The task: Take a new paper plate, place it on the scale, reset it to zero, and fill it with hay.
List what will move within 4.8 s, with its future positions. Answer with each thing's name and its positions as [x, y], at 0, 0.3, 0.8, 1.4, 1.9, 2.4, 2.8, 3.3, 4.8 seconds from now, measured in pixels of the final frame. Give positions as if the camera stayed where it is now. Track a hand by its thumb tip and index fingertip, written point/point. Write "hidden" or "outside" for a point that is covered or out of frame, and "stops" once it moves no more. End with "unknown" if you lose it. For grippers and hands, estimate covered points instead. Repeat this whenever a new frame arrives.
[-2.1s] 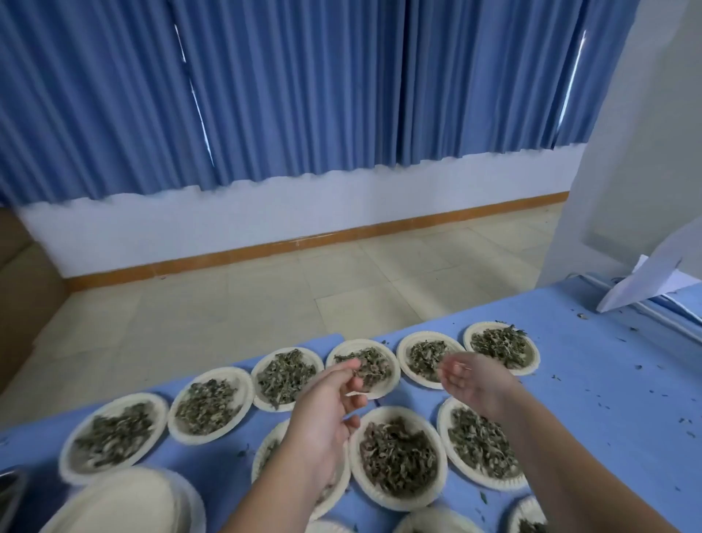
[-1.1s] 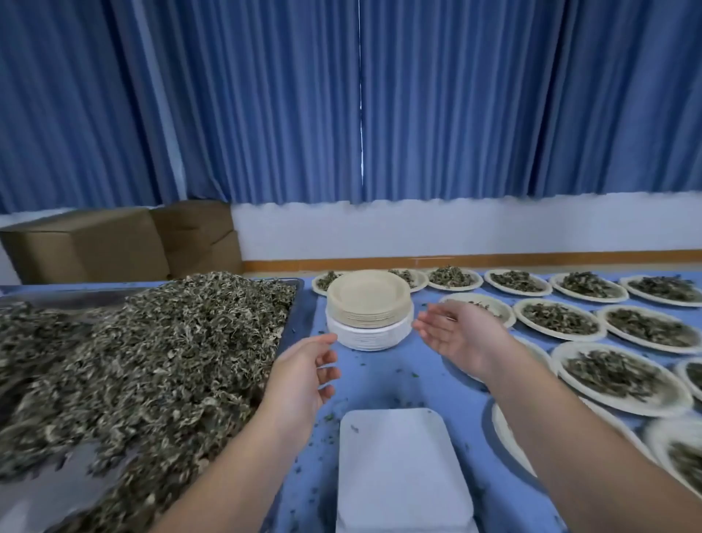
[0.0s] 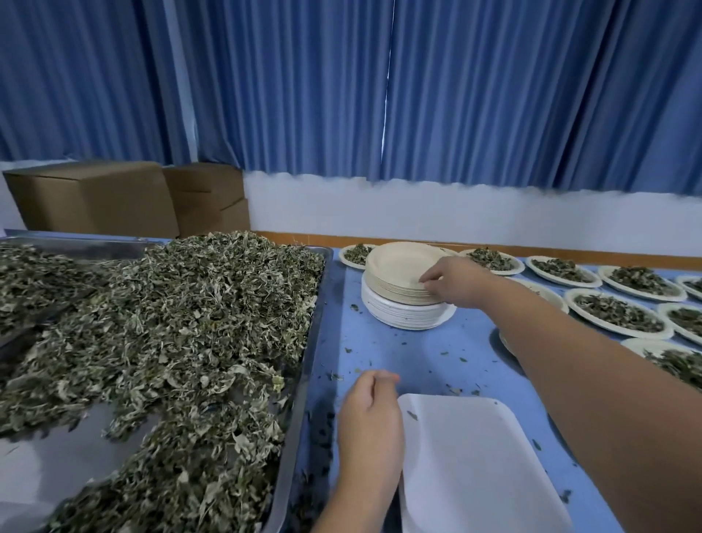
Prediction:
beige paper plate: [406, 265] [406, 264] [410, 245] [464, 407] [460, 434] stops
left hand: [383, 373]/[403, 381] [383, 371]/[404, 379] [386, 365]/[404, 371] [354, 351]/[369, 351] [371, 356]/[379, 361] [285, 428]/[244, 440] [322, 446]/[263, 434] [319, 439]/[266, 432] [381, 324]/[351, 358]
right hand: [428, 281]/[420, 285] [423, 284]/[416, 286] [429, 264]/[421, 265] [534, 481]/[508, 479] [539, 492]/[503, 474] [555, 441]/[539, 450] [554, 438]/[538, 445] [551, 443]/[536, 453] [564, 436]/[556, 456]

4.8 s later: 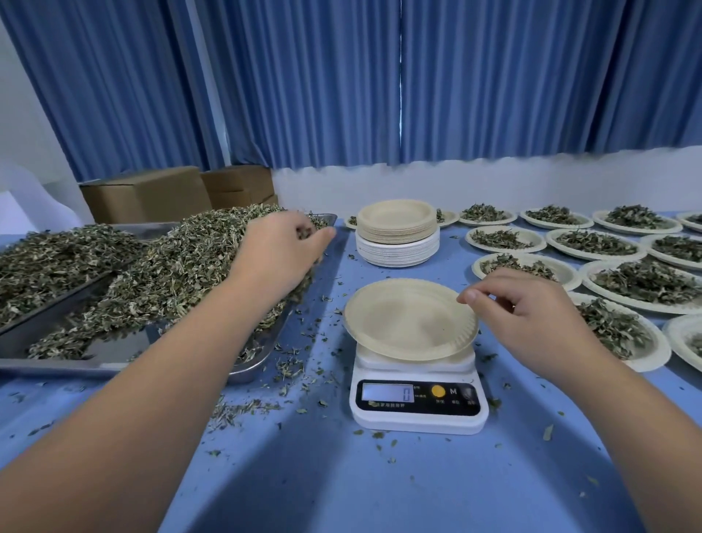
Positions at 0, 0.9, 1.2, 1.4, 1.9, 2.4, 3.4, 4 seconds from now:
handful of hay: [304, 231] [415, 321] stops
handful of hay: hidden hidden hidden hidden hidden [260, 340] [261, 320] [367, 243]
left hand: [331, 225]/[313, 252] [393, 273]/[385, 263] [266, 307]/[232, 301] [241, 324]/[208, 322] [279, 320]/[259, 329] [293, 334]/[271, 329] [242, 313]/[260, 302] [383, 234]/[372, 239]

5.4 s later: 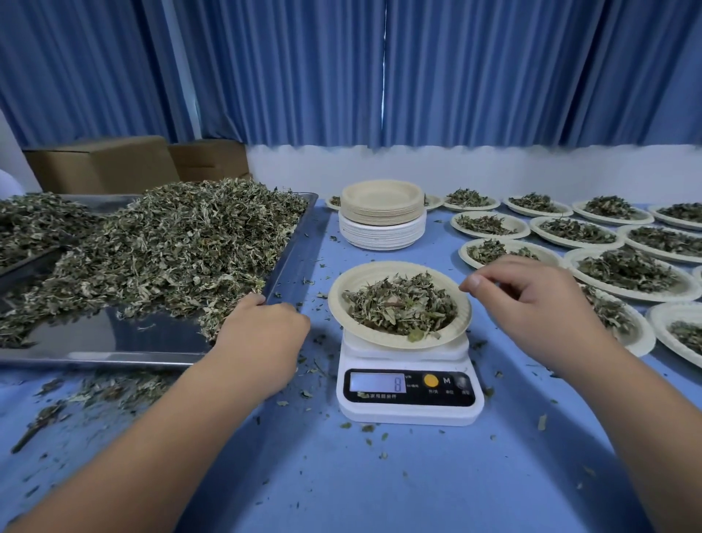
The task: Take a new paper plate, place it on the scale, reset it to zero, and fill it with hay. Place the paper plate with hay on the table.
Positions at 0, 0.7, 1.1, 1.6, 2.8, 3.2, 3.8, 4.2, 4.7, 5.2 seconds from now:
beige paper plate: [399, 304] [399, 304] [399, 304] [399, 304] [399, 304] [399, 304] [399, 304] [409, 296] [584, 208] outside
handful of hay: [400, 301] [400, 301] [400, 301] [400, 301] [400, 301] [400, 301] [400, 301] [416, 281] [605, 189] outside
pinch of hay: hidden hidden hidden [400, 292] [349, 226] hidden hidden hidden hidden hidden
left hand: [281, 333]/[303, 326] [231, 264]/[250, 250] [417, 290]/[415, 256] [403, 298]/[423, 283] [338, 226]/[352, 216] [226, 241]/[242, 231] [334, 267]/[321, 267] [348, 283]/[363, 296] [503, 187]/[516, 196] [610, 191]/[614, 194]
right hand: [468, 279]/[460, 295] [464, 282]/[454, 297] [463, 278]/[455, 293] [467, 275]/[459, 290] [462, 282]/[456, 296] [464, 283]/[457, 297] [472, 291]/[463, 301] [470, 296]/[462, 300] [655, 233]/[668, 236] outside

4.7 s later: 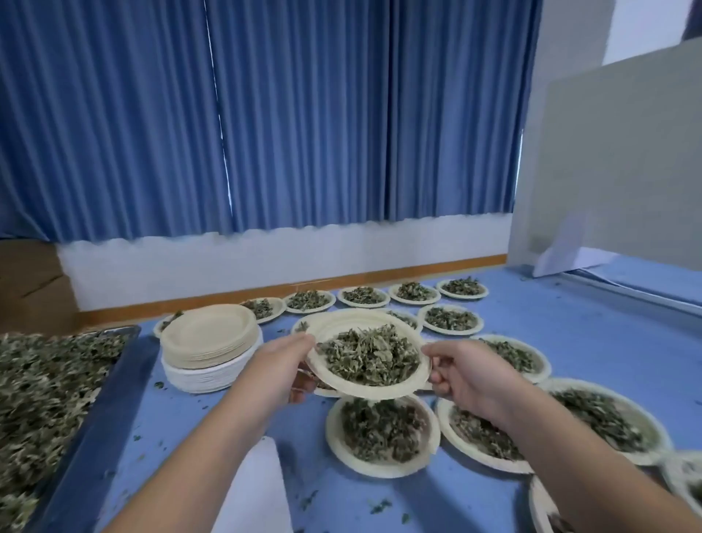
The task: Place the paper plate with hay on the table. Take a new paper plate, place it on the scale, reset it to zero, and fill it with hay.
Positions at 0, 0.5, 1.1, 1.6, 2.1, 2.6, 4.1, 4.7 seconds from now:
beige paper plate: [367, 354] [465, 299] [522, 293] [515, 299] [506, 272] stops
beige paper plate: [208, 331] [208, 331] [208, 331] [208, 331] [208, 331] [208, 331] [209, 329] [197, 318]
handful of hay: [369, 354] [466, 298] [519, 290] [512, 298] [502, 272] hidden hidden hidden
left hand: [310, 338]/[321, 344] [399, 305]/[404, 306] [454, 272]/[462, 273] [444, 288]/[452, 288] [386, 282]/[397, 282] [220, 336]/[230, 335] [158, 447]/[176, 452] [155, 448]/[171, 456]
right hand: [421, 356]/[427, 360] [507, 316]/[513, 314] [549, 321]/[548, 318] [535, 321]/[536, 323] [465, 288]/[464, 285] [270, 306]/[266, 303] [213, 347]/[214, 350] [203, 334]/[204, 339]

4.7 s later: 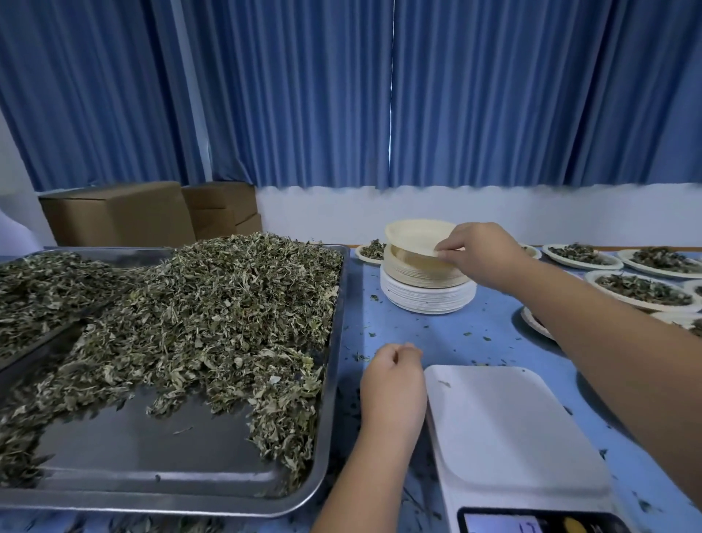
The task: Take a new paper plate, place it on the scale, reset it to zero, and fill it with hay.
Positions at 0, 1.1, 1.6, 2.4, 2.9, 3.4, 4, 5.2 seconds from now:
beige paper plate: [424, 238] [512, 408] [516, 408] [526, 411] stops
handful of hay: hidden hidden hidden hidden hidden [284, 399] [528, 344] [519, 410]
left hand: [410, 348]/[422, 361] [397, 329]/[409, 342] [361, 375]/[309, 389] [365, 402]/[298, 398] [347, 426]/[304, 459] [308, 386]/[285, 431] [584, 353]/[534, 357] [354, 328]/[339, 324]
right hand: [440, 252]/[436, 258] [591, 469]/[547, 445] [611, 410]/[583, 411] [616, 396]/[595, 407] [629, 397]/[636, 427] [631, 391]/[619, 413] [645, 387]/[635, 415] [632, 381]/[627, 405]

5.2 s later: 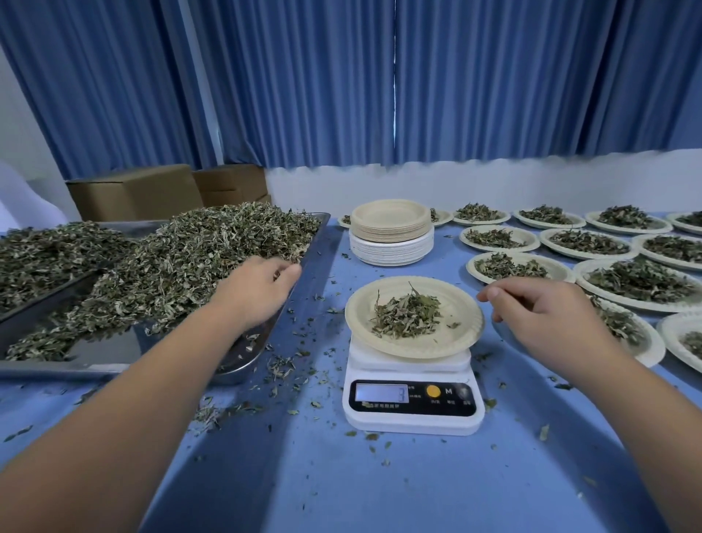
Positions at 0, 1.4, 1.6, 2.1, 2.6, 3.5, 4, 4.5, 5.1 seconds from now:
handful of hay: hidden hidden hidden hidden [227, 330] [422, 312] stops
left hand: [296, 264]/[291, 265] [272, 302]/[274, 312] [270, 334]/[267, 333] [257, 347]/[221, 376] [252, 311]/[247, 328] [426, 224]/[443, 249] [323, 277]/[334, 274] [328, 299]/[335, 301] [299, 261]/[309, 270]

